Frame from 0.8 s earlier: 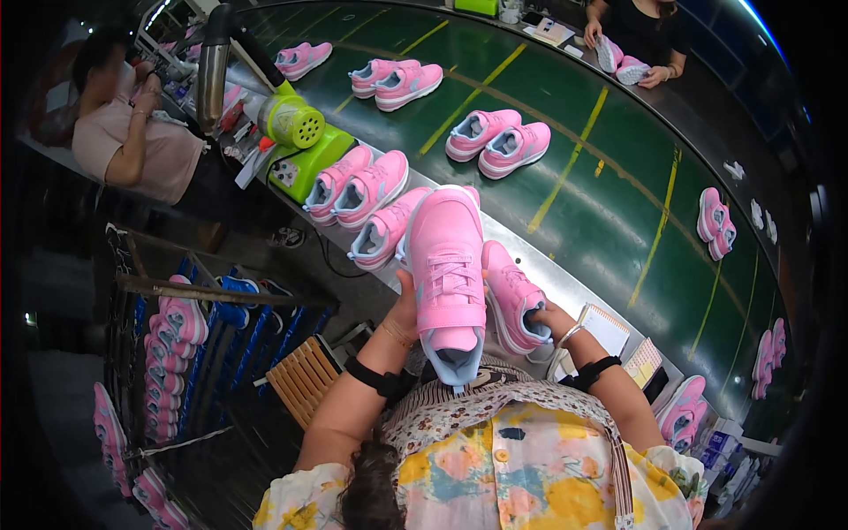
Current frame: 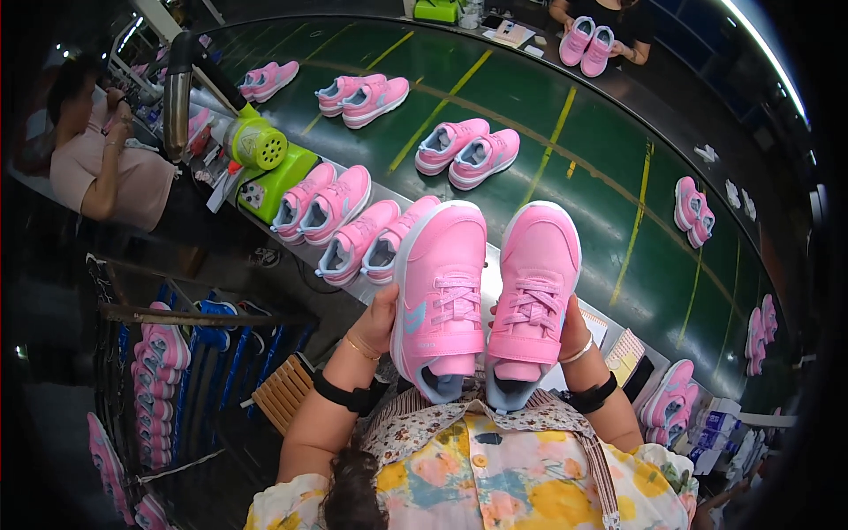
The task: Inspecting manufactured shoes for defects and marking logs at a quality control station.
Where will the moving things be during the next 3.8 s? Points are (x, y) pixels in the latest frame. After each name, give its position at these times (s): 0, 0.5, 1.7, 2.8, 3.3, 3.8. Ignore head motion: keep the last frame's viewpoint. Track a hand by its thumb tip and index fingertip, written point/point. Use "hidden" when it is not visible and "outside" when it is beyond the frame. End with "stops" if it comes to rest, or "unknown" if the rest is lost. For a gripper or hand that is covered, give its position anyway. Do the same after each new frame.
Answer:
pink sneaker: (441, 294) (414, 288) (419, 283) (419, 276) stops
pink sneaker: (533, 299) (523, 289) (520, 282) stops
left hand: (391, 277)/(437, 272) (389, 270)/(399, 253) (397, 252)/(414, 243) (398, 244)/(418, 237) unknown
right hand: (574, 292)/(516, 282) (546, 281)/(542, 251) (548, 258)/(530, 242) (546, 252)/(527, 239) stops

